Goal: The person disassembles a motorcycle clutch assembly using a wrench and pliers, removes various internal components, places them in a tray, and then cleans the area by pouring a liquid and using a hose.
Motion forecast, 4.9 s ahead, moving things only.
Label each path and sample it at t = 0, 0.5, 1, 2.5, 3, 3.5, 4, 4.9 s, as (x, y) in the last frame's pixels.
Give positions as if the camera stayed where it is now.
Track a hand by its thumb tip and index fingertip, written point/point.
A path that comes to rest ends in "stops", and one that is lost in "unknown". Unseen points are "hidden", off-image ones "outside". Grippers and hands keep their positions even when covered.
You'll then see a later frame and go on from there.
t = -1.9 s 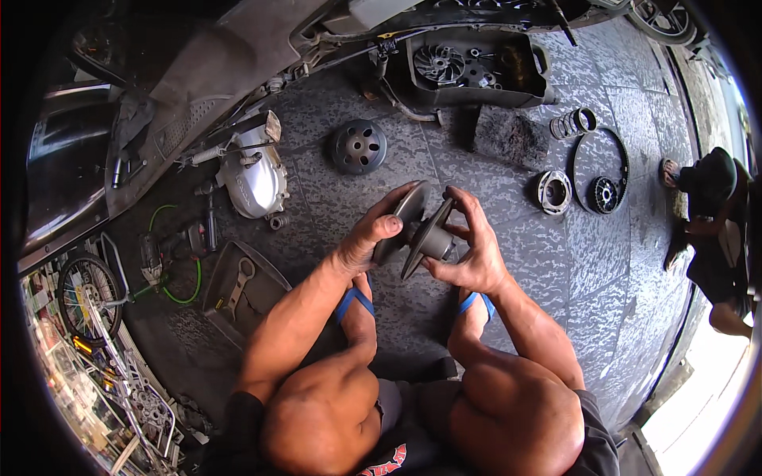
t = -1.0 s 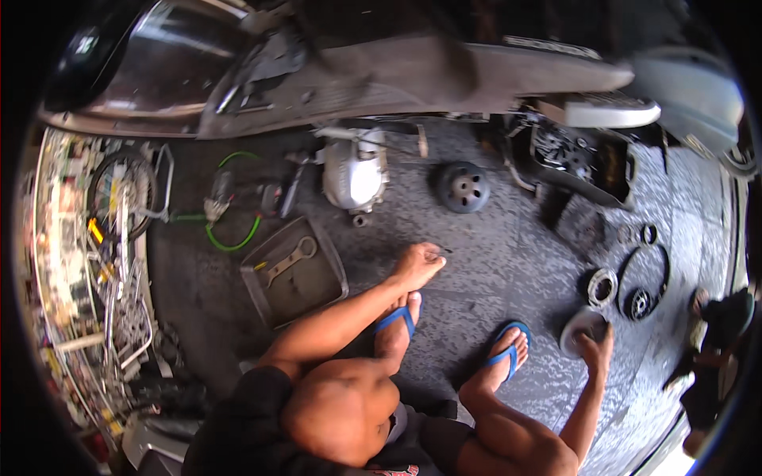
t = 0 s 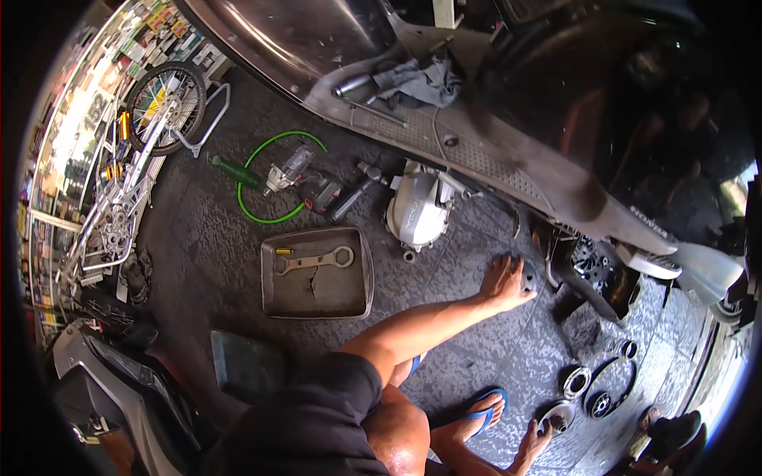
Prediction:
grey cloth rag: (419, 81) (440, 78) (503, 244) (543, 376) (520, 388) (501, 390) (484, 395) (372, 326)
bunch of socket, wrench bar and red screwdriver: (363, 95) (363, 95) (363, 95) (327, 228) (325, 273) (319, 276) stops
black-handled hammer: (357, 190) (357, 190) (357, 190) (357, 190) (357, 190) (372, 185) (314, 258) (321, 259)
left hand: (533, 292)/(522, 255) (435, 90)/(420, 67) (474, 169)/(464, 159) (322, 257)/(317, 241) (327, 280)/(326, 263) (369, 209)/(357, 203) (303, 278)/(296, 271) (301, 201)/(298, 201)
right hand: (536, 423)/(548, 421) (561, 398)/(566, 391) (527, 237)/(516, 236) (567, 369)/(558, 363) (534, 386)/(531, 383) (510, 386)/(511, 387) (492, 390)/(497, 394) (373, 310)/(383, 317)

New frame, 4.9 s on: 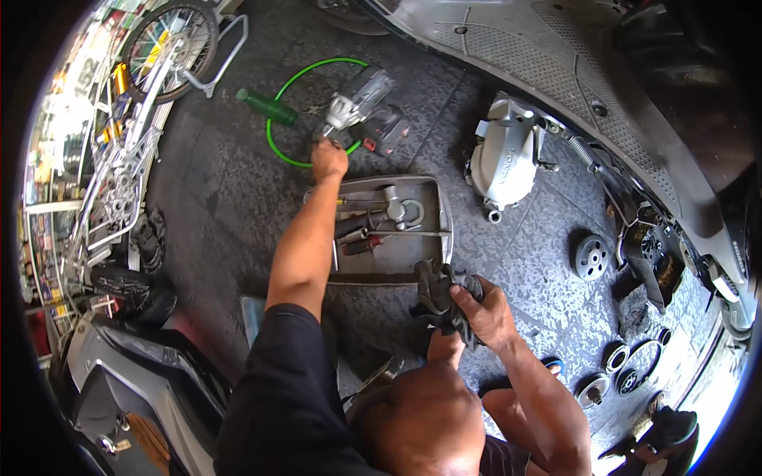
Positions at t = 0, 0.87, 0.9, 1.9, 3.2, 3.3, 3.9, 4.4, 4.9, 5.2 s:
grey cloth rag: (445, 300) (402, 243) (402, 243) (402, 243) (402, 243) (402, 243) (402, 243) hidden hidden hidden
cordless impact wrench: (367, 111) (367, 111) (367, 111) (380, 85) (440, 118) stops
grey metal tool tray: (381, 230) (381, 230) (381, 230) (381, 230) (380, 228) (379, 229) (400, 154) (423, 116) stops
dark teal tray: (254, 321) (254, 321) (254, 321) (254, 321) (254, 321) (254, 321) (254, 321) (252, 348) (269, 281) (307, 259)
green-handled circlip pliers: hidden hidden hidden (539, 266) (542, 282) (541, 279) (521, 295) (567, 287) (632, 323) (619, 377)
left hand: (337, 140)/(333, 140) (289, 186)/(292, 191) (290, 202)/(293, 205) (416, 134)/(379, 103) (313, 242)/(303, 246) (318, 251)/(306, 257) (381, 211)/(377, 213) (362, 314)/(344, 307) (356, 242)/(345, 234) (400, 247)/(383, 239)
right hand: (458, 287)/(461, 291) (476, 262)/(500, 241) (480, 255)/(503, 233) (514, 266)/(512, 260) (528, 276)/(522, 281) (527, 273)/(522, 278) (508, 291)/(505, 296) (559, 276)/(558, 284) (617, 331)/(616, 330) (617, 384)/(613, 378)

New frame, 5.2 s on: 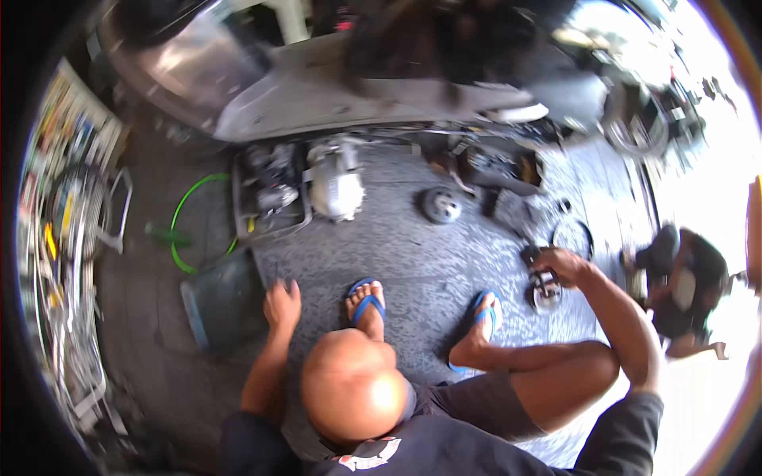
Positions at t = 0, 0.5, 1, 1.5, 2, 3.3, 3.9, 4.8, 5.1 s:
round clutch bell with holes: (442, 205) (442, 205) (442, 205) (442, 205) (446, 213) (522, 286) stops
dark teal tray: (225, 300) (267, 283) (267, 283) hidden hidden hidden hidden hidden hidden
green-handled circlip pliers: (535, 257) (484, 267) (488, 230) (518, 238) (495, 279) (511, 248) (476, 211) (469, 125) (470, 124)
dark wooden block: (519, 212) (519, 212) (519, 212) (519, 212) (519, 212) (409, 188) (384, 151) hidden hidden
left hand: (296, 287)/(284, 289) (348, 357)/(333, 358) (346, 305)/(332, 308) (384, 235)/(378, 232) (433, 240)/(443, 200) (406, 209)/(384, 174) (388, 173)/(376, 155) (471, 127)/(465, 134) (467, 121)/(463, 130)
right hand: (538, 263)/(531, 263) (483, 290)/(472, 268) (483, 256)/(478, 233) (507, 255)/(505, 245) (486, 290)/(488, 274) (505, 271)/(500, 246) (471, 240)/(468, 211) (470, 145)/(460, 128) (476, 139)/(466, 128)

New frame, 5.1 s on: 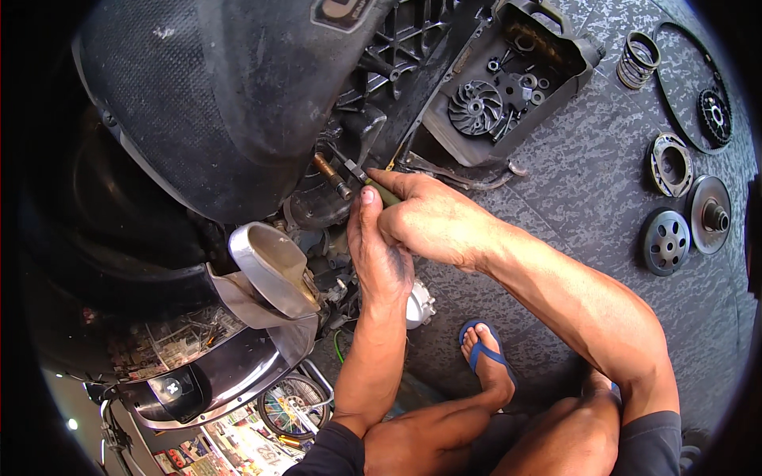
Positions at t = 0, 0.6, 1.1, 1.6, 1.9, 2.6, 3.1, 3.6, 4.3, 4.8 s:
green-handled circlip pliers: (367, 180) (357, 183) (373, 184) (372, 181) (366, 185) (365, 191) (364, 192) (385, 194) (577, 268) (594, 271)
left hand: (355, 194)/(381, 178) (337, 176)/(371, 164) (349, 174)/(379, 176) (351, 170)/(370, 168) (347, 170)/(363, 169) (347, 166)/(361, 163) (344, 170)/(360, 170) (366, 171)/(379, 171) (447, 374)/(456, 378) (387, 343)/(392, 343)
right hand: (384, 223)/(377, 173) (358, 203)/(359, 166) (390, 234)/(371, 180) (387, 225)/(371, 175) (365, 220)/(372, 184) (368, 218)/(362, 207) (362, 224)/(363, 192) (399, 250)/(377, 227) (590, 288)/(578, 273) (606, 306)/(590, 292)

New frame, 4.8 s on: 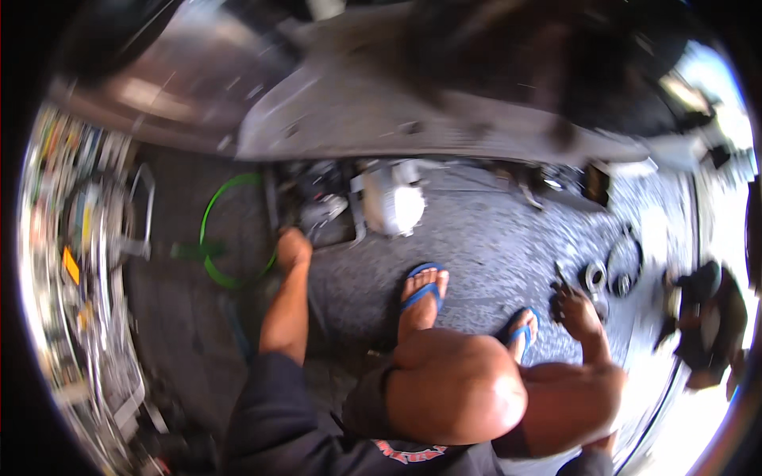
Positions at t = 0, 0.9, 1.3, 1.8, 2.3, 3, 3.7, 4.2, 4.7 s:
green-handled circlip pliers: (564, 283) (565, 261) (574, 262) (568, 178) (557, 149) (560, 156) (568, 146) (571, 148) (579, 152)
small yellow screwdriver: (295, 244) (295, 244) (303, 259) (312, 275) (543, 225) (559, 207) (551, 183) (557, 182) (554, 170)
left hand: (297, 232)/(295, 236) (276, 237)/(267, 235) (305, 242)/(289, 237) (299, 277)/(279, 282) (510, 214)/(505, 230) (528, 186)/(531, 206) (537, 161)/(535, 182) (542, 160)/(556, 178) (548, 154)/(567, 170)
right hand: (559, 306)/(551, 295) (574, 290)/(559, 267) (572, 286)/(561, 265) (567, 209)/(553, 178) (568, 181)/(537, 151) (570, 175)/(543, 146) (568, 169)/(552, 150) (563, 169)/(557, 157) (567, 168)/(568, 167)

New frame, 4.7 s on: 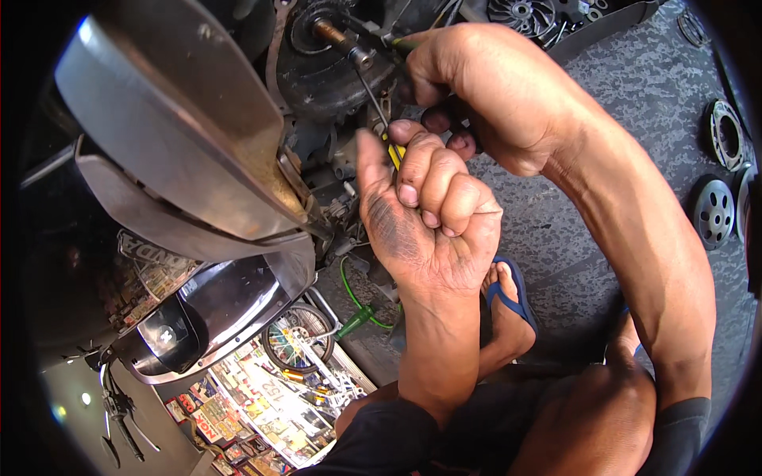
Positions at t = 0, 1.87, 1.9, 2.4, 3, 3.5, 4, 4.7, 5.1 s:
green-handled circlip pliers: (396, 45) (383, 72) (384, 71) (384, 70) (392, 65) (395, 72) stops
small yellow screwdriver: (394, 149) (380, 175) (380, 173) (378, 170) (402, 163) (371, 116) (371, 120) (373, 116) (371, 110)
left hand: (366, 133)/(397, 130) (356, 153)/(390, 166) (356, 153)/(390, 165) (354, 148)/(386, 167) (382, 150)/(406, 151) (398, 149)/(407, 135) stops
right hand: (418, 99)/(412, 101) (412, 122)/(381, 88) (412, 123)/(381, 88) (416, 121)/(383, 83) (419, 113)/(372, 85) (422, 115)/(382, 85) (428, 123)/(398, 85) (426, 125)/(395, 89) (431, 134)/(381, 101)

